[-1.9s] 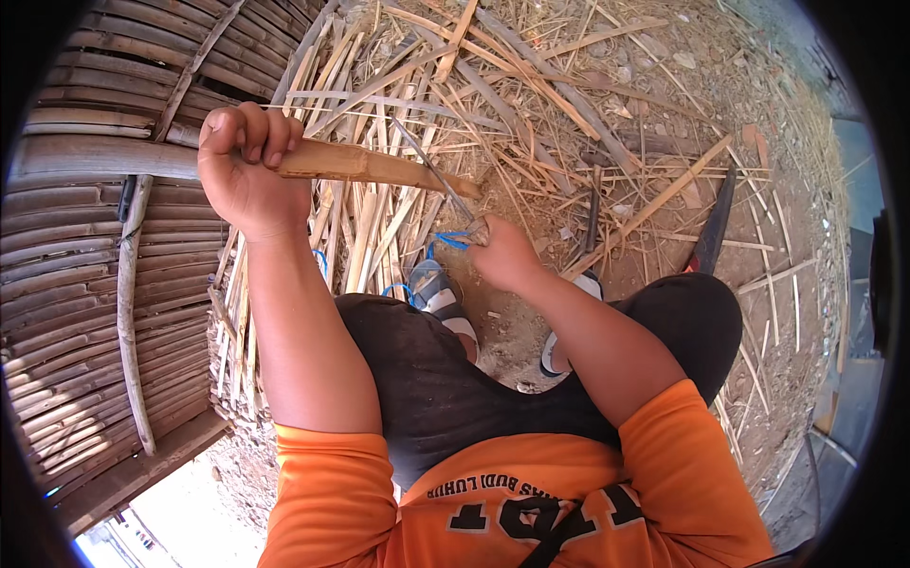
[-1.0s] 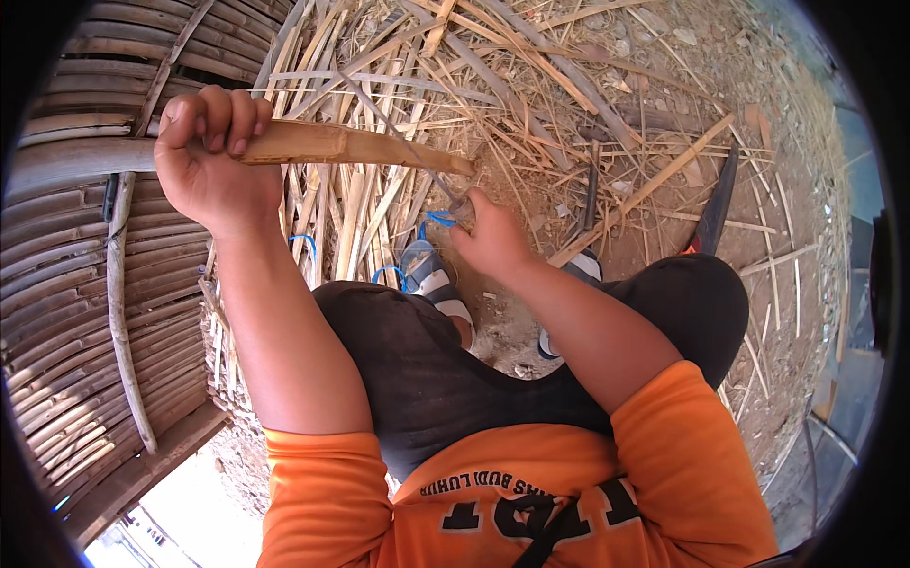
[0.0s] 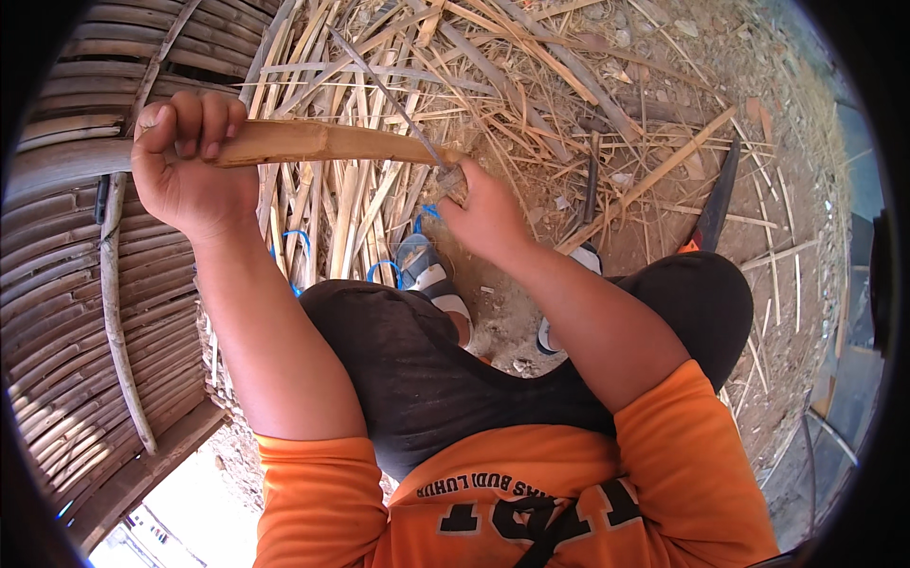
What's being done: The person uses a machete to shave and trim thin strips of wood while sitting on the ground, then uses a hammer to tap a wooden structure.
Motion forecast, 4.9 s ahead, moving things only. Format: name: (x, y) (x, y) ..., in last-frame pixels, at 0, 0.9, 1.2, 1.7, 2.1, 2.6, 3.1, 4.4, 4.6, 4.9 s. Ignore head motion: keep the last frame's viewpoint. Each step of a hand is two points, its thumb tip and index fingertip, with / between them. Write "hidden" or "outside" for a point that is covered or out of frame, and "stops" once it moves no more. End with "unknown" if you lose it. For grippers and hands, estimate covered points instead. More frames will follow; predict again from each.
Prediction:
machete with wooden handle: (415, 131) (479, 193) (440, 141) (475, 197) (483, 204) (433, 137) (482, 196) (500, 211) (494, 204) (494, 122)
short pointed bamboo strip: (306, 141) (305, 142) (305, 143) (302, 145) (295, 147) (295, 144) (292, 144) (295, 146) (275, 155) (177, 218)
left hand: (165, 117)/(169, 143) (163, 124)/(161, 152) (163, 120)/(158, 153) (168, 123)/(163, 151) (160, 133)/(158, 154) (152, 133)/(151, 164) (158, 128)/(157, 151) (159, 130)/(160, 150) (135, 153)/(138, 170) (57, 302)/(70, 318)
right hand: (444, 207)/(458, 183) (497, 241)/(503, 226) (454, 206)/(466, 186) (479, 240)/(490, 224) (492, 248)/(507, 237) (444, 201)/(457, 187) (486, 240)/(497, 236) (506, 251)/(519, 249) (491, 245)/(496, 249) (517, 187)/(522, 173)

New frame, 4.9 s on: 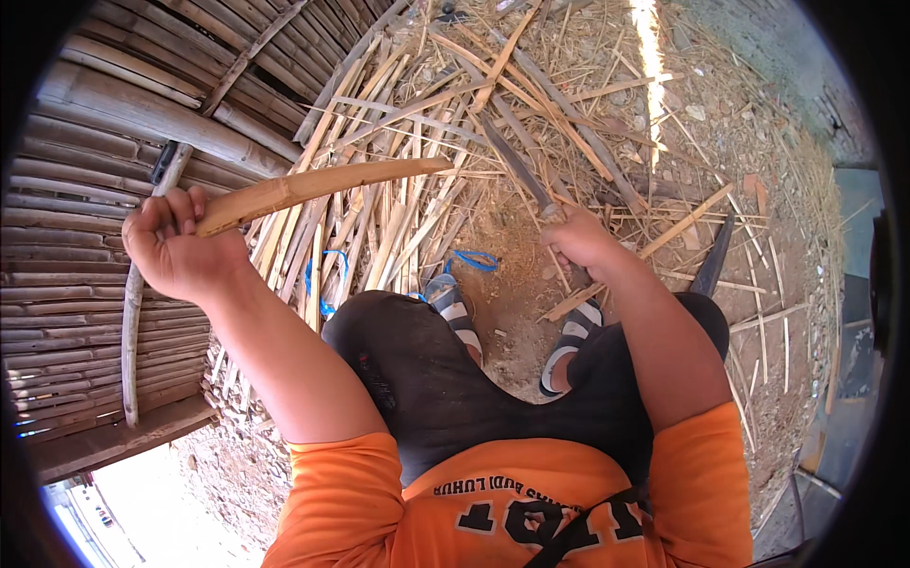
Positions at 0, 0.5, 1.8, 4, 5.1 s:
machete with wooden handle: (532, 185) (638, 176) (752, 220) (770, 217) (781, 237)
short pointed bamboo strip: (294, 187) (211, 174) hidden hidden hidden
long bamboo strip with a ragged end: (650, 248) (650, 248) (650, 248) (650, 248) (667, 236)
dark hammer: (601, 245) (601, 245) (597, 252) (620, 224) (669, 285)
left hand: (145, 208)/(153, 228) (129, 314)/(144, 328) (582, 273)/(564, 261) (635, 263)/(624, 254) (579, 298)/(575, 286)
right hand: (544, 237)/(548, 228) (631, 227)/(632, 214) (737, 224)/(741, 230) (761, 226)/(757, 226) (776, 236)/(775, 241)

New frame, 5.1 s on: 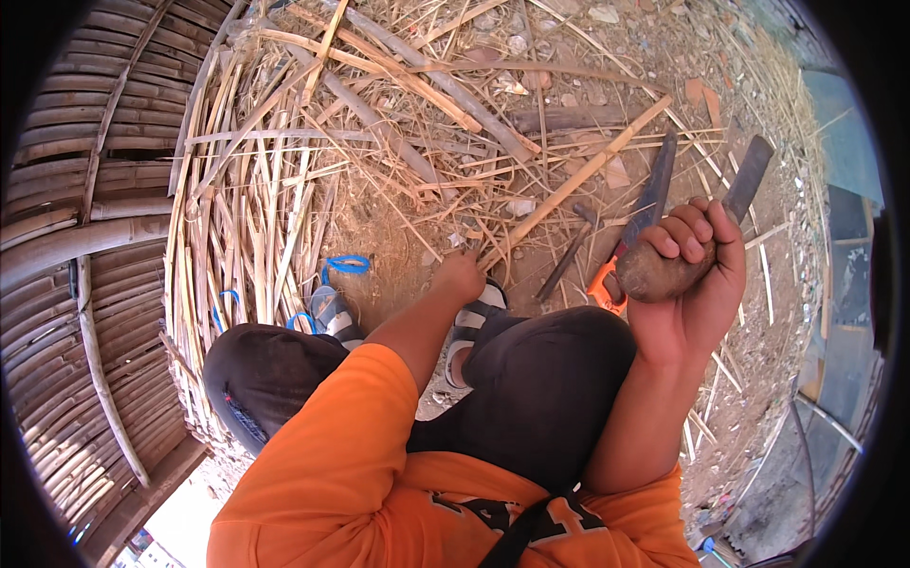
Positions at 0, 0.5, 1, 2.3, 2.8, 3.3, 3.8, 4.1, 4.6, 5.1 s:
machete with wooden handle: (729, 210) (728, 205) (600, 117) (415, 69) (168, 204) (185, 287) (178, 262) (198, 246) (321, 162) (302, 186)
long bamboo strip with a ragged end: (580, 177) (550, 197) (286, 270) (126, 281) (143, 432) (159, 452) (94, 400) (81, 391) (117, 305) (78, 308)
left hand: (478, 273)/(473, 258) (438, 241)/(431, 227) (177, 301)/(172, 274) (116, 521)/(107, 514) (131, 544)/(118, 533) unknown
right hand: (719, 207)/(717, 220) (702, 194)/(699, 209) (535, 183)/(546, 176) (360, 141)/(384, 129) (242, 303)/(240, 243) (271, 329)/(267, 289) (275, 346)/(267, 282) (284, 339)/(279, 268) (353, 259)/(383, 211) (328, 272)/(368, 242)

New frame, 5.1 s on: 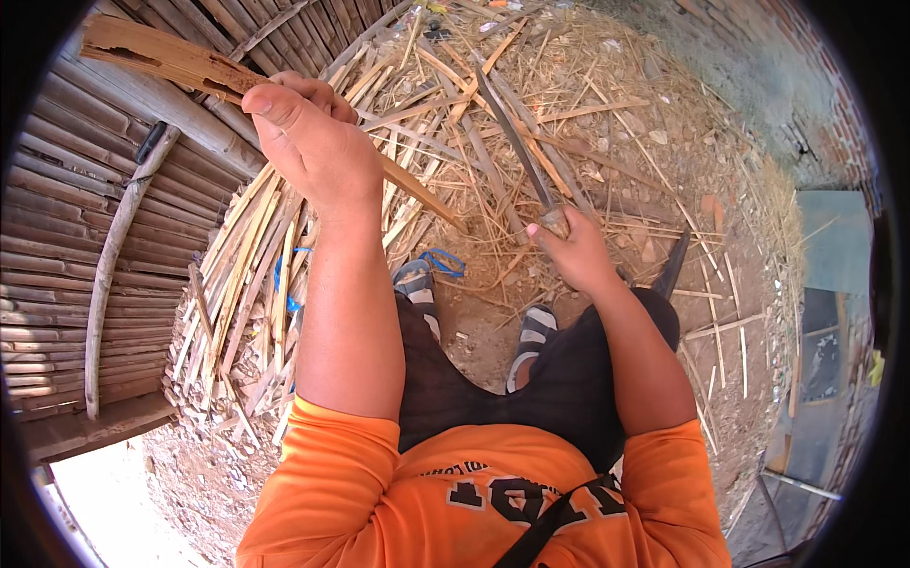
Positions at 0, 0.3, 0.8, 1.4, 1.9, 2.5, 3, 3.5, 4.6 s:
machete with wooden handle: (529, 168) (493, 160) (470, 211) (465, 242) (479, 197) (467, 260) (485, 168) (486, 245) (489, 208)
long bamboo strip with a ragged end: (299, 108) (319, 129) (328, 146) (335, 149) (342, 152) (362, 148) (359, 153) (350, 146) (335, 142)
left hand: (235, 101)/(313, 99) (225, 103)/(303, 96) (214, 117)/(287, 106) (212, 116)/(281, 105) (207, 132)/(285, 106) (241, 119)/(299, 94) (209, 132)/(279, 101) (194, 134)/(269, 108) (185, 127)/(262, 97)
right hand: (530, 226)/(546, 222) (467, 232)/(482, 225) (463, 258)/(472, 250) (463, 281)/(467, 281) (469, 244)/(475, 244) (469, 278)/(480, 270) (464, 220)/(476, 214) (473, 275)/(478, 277) (485, 234)/(494, 228)

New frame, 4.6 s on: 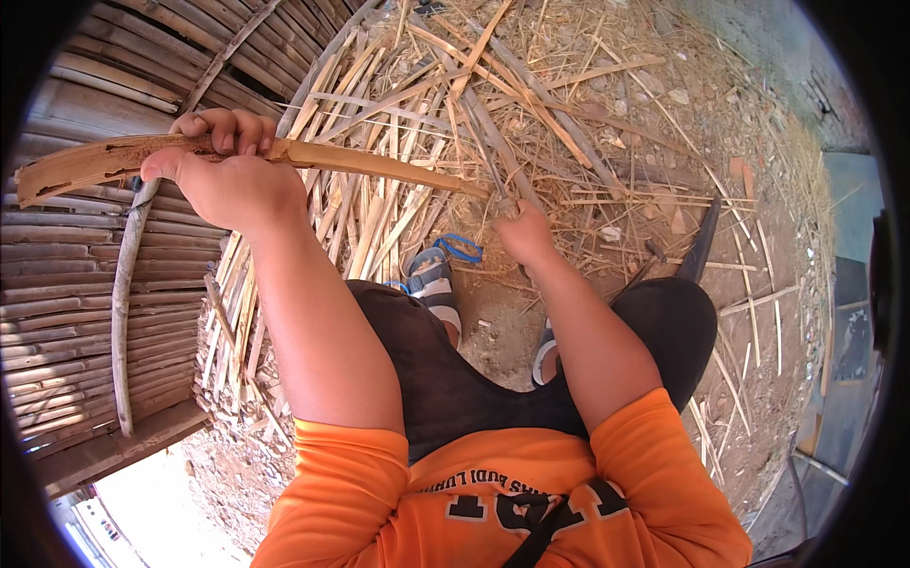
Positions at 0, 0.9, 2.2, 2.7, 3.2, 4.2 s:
machete with wooden handle: (499, 187) (486, 86) (722, 165) (596, 145) (541, 121) (530, 121)
long bamboo strip with a ragged end: (291, 152) (325, 86) (586, 114) (379, 134) (299, 185) (297, 176)
left hand: (131, 180)/(203, 123) (194, 102)/(347, 43) (495, 121)/(476, 134) (158, 147)/(185, 80) (42, 280)/(98, 164) (67, 210)/(158, 134)
right hand: (497, 217)/(507, 208) (462, 187)/(473, 165) (691, 125)/(682, 123) (563, 141)/(553, 150) (527, 161)/(548, 165) (518, 160)/(533, 163)

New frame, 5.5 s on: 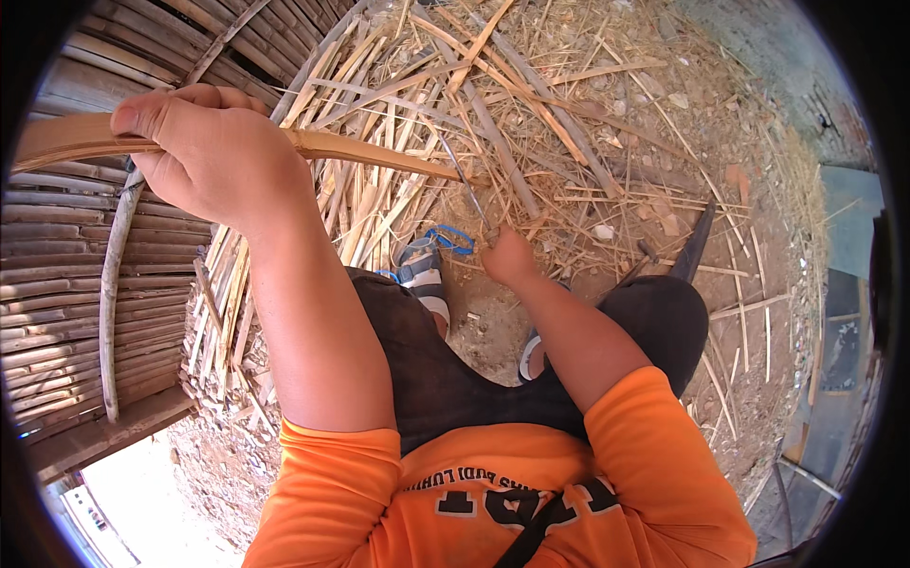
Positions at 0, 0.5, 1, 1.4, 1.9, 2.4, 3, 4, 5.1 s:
machete with wooden handle: (473, 199) (497, 126) (483, 198) (471, 182) (486, 199) (473, 201) (475, 169) (503, 109) (519, 112)
left hand: (119, 114)/(182, 97) (113, 115)/(184, 113) (129, 102)/(178, 92) stops
right hand: (486, 250)/(499, 235) (479, 206)/(491, 189) (489, 237)/(496, 231) (489, 235)/(499, 222) (489, 234)/(499, 225) (490, 251)/(504, 236) (485, 217)/(502, 201) (489, 179)/(503, 162) (495, 170)/(515, 163)

